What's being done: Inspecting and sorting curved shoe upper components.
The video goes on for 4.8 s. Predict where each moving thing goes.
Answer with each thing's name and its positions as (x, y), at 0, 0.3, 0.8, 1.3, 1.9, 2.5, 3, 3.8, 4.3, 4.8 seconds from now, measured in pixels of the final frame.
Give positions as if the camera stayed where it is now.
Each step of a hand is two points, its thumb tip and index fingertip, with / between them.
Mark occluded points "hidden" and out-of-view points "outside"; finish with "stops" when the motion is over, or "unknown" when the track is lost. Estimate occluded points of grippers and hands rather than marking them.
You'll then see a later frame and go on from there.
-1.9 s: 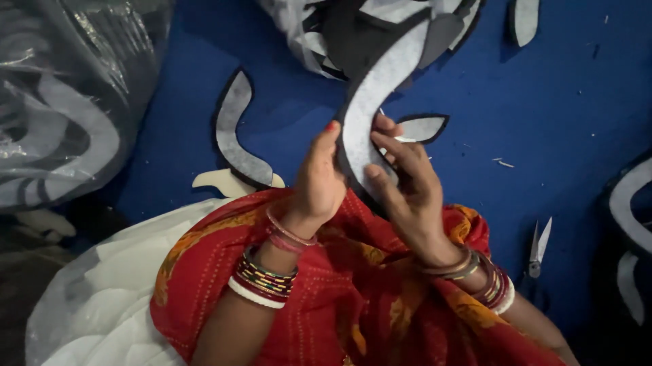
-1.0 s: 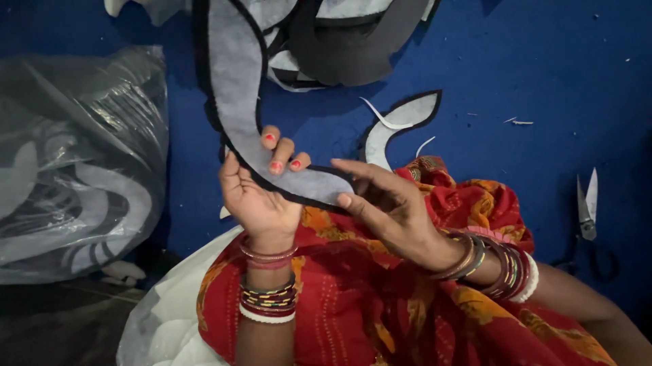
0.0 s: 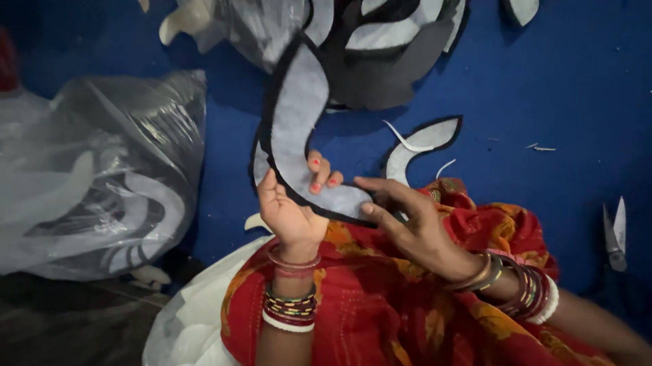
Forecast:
curved grey shoe piece with black border: (290, 158) (346, 163) (433, 183) (430, 190) (421, 189) (404, 171) (360, 176) (360, 171) (361, 164) (387, 181)
curved grey shoe piece with black border: hidden hidden (431, 183) (428, 189) (419, 189) (402, 171) hidden hidden hidden hidden
left hand: (268, 169)/(298, 152) (297, 182)/(347, 167) (386, 224)/(409, 181) (389, 233)/(413, 187) (400, 238)/(410, 185) (399, 217)/(395, 161) (328, 175)/(378, 169) (328, 172)/(365, 176) (319, 179)/(366, 159) (363, 207)/(407, 173)
right hand: (367, 207)/(360, 177) (401, 136)/(395, 101) (461, 146)/(437, 103) (475, 173)/(448, 101) (459, 160)/(446, 89) (434, 131)/(423, 92) (429, 115)/(434, 92) (408, 135)/(421, 101) (425, 115)/(431, 77) (422, 116)/(415, 87)

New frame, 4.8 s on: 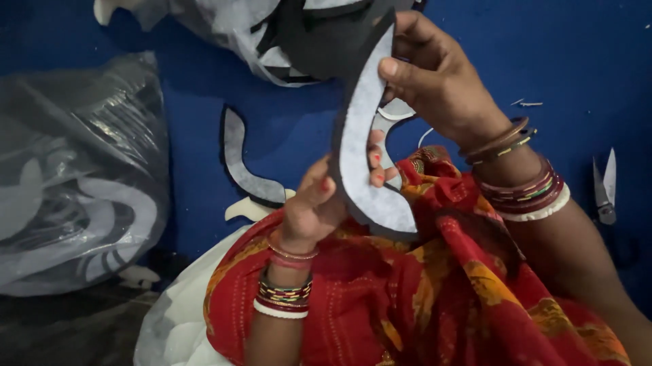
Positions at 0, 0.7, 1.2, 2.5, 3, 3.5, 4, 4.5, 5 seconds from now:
curved grey shoe piece with black border: (354, 147) (365, 128) (375, 128) (373, 120) (362, 142) (331, 142) (314, 132) (213, 175) (226, 166)
curved grey shoe piece with black border: hidden (361, 128) (373, 128) (369, 120) (358, 142) (318, 131) (314, 110) (36, 250) (36, 243)
left hand: (326, 180)/(377, 136) (353, 179)/(373, 140) (366, 184)/(381, 147) (366, 188)/(376, 157) (344, 186)/(370, 158) (298, 147)/(353, 146) (302, 153)/(312, 131) outside/(12, 231) (14, 233)/(27, 202)
right hand: (386, 67)/(375, 34) (390, 63)/(386, 29) (388, 69)/(380, 32) (380, 84)/(372, 30) (396, 71)/(389, 25) (398, 77)/(397, 50) (366, 61)/(376, 54) (221, 111)/(224, 104) (259, 200)/(271, 177)

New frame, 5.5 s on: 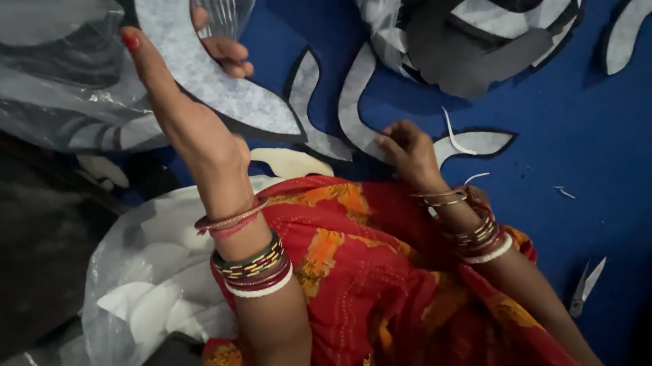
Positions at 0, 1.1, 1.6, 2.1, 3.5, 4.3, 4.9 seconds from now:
curved grey shoe piece with black border: (349, 107) (336, 85) (404, 73) (395, 76) (396, 104) (361, 82) (365, 69)
curved grey shoe piece with black border: (194, 71) (244, 42) (326, 65) (349, 83) (358, 92) (304, 64) (314, 55)
curved grey shoe piece with black border: (301, 112) (309, 80) (357, 69) (368, 78) (379, 107) (345, 88) (344, 75)
left hand: (114, 48)/(197, 19) (280, 44)/(257, 41) (325, 59)/(338, 76) (341, 61)/(354, 98) (392, 85)/(382, 92) (334, 71)/(314, 59) (346, 69)/(330, 35)
right hand: (377, 141)/(384, 138) (370, 147)/(381, 140) (426, 148)/(432, 142) (415, 149)/(418, 132) (423, 157)/(425, 145) (434, 165)/(437, 156) (454, 162)/(454, 152)

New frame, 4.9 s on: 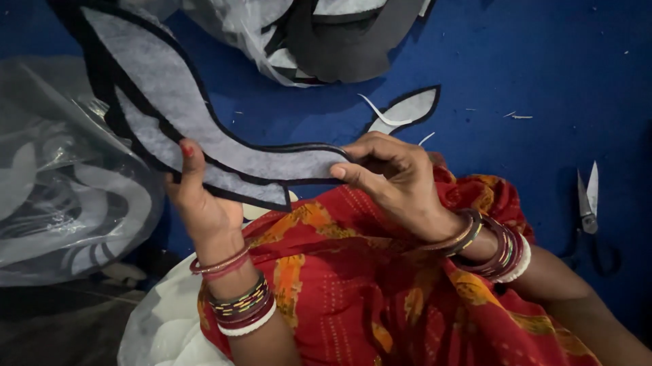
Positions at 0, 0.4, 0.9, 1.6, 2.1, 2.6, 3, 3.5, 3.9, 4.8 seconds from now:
curved grey shoe piece with black border: (209, 137) (233, 133) (269, 133) (277, 134) (273, 137) (268, 137) (218, 163) (199, 214) (224, 211) (326, 188)
curved grey shoe piece with black border: (163, 147) (185, 145) (221, 142) (226, 136) (221, 139) (216, 139) (163, 138) (159, 186) (172, 203) (276, 180)
curved grey shoe piece with black border: (209, 142) hidden hidden hidden hidden hidden (219, 166) (200, 216) (226, 213) hidden
left hand: (191, 147)/(179, 117) (208, 141)/(194, 145) (235, 135)/(213, 140) (247, 137)/(209, 138) (243, 141)/(219, 140) (241, 141)/(217, 139) (219, 167)/(196, 146) (178, 198)/(184, 190) (188, 197)/(195, 186) (312, 182)/(307, 156)
right hand: (338, 172)/(339, 160) (346, 152)/(346, 147) (352, 144)/(352, 146) (357, 143)/(354, 144) (356, 144)/(355, 143) (353, 146)/(352, 145) (356, 190)/(364, 178) (362, 232)/(351, 237) (364, 231)/(357, 235) (359, 177)/(361, 163)

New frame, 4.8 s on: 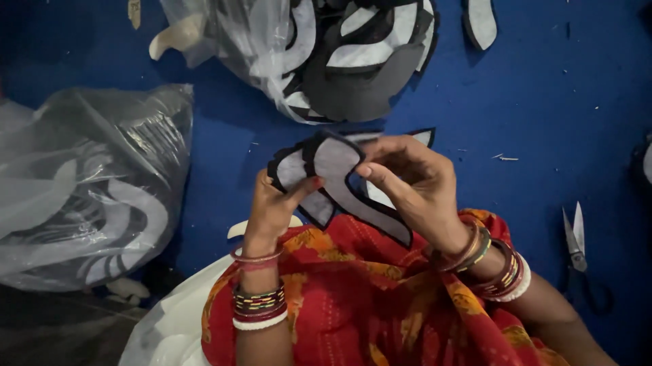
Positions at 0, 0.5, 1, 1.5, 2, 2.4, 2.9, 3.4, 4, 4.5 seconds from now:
curved grey shoe piece with black border: (336, 183) (345, 182) (325, 170) (317, 175) (315, 185) (352, 175) (348, 171) (319, 166) (341, 159) (337, 162)
curved grey shoe piece with black border: (292, 178) (296, 177) (278, 177) (273, 184) (273, 188) (238, 128) (301, 166) (284, 175) stops
curved grey shoe piece with black border: hidden hidden (325, 170) (317, 175) (315, 185) (340, 172) (334, 173) (307, 168) (330, 155) (328, 161)
left hand: (324, 180)/(321, 157) (324, 181)/(324, 166) (301, 173)/(302, 163) (294, 177)/(293, 164) (294, 177)/(292, 167) (225, 133)/(256, 131) (280, 143)/(297, 133) (287, 144)/(354, 166) (308, 138)/(377, 136) (303, 136)/(374, 134)
right hand: (366, 170)/(368, 159) (372, 169)/(379, 166) (362, 211)/(357, 197) (362, 210)/(354, 198) (352, 241)/(348, 234) (439, 163)/(446, 158) (431, 115)/(441, 108) (373, 102)/(375, 48) (384, 105)/(399, 62) (376, 105)/(387, 68)

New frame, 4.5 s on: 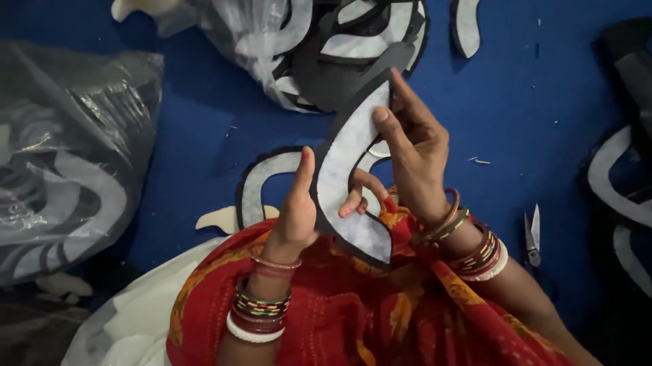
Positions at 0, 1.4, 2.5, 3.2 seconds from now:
curved grey shoe piece with black border: (334, 173) (195, 163) (241, 139) (229, 140)
curved grey shoe piece with black border: (324, 171) (199, 157) (226, 142) (216, 144)
left hand: (300, 144)/(375, 145) (160, 157)/(197, 166) (186, 133)/(252, 100) (177, 135)/(239, 107)
right hand: (379, 114)/(391, 74) (334, 224)/(337, 188) (336, 184)/(329, 160) (338, 189)/(333, 160)

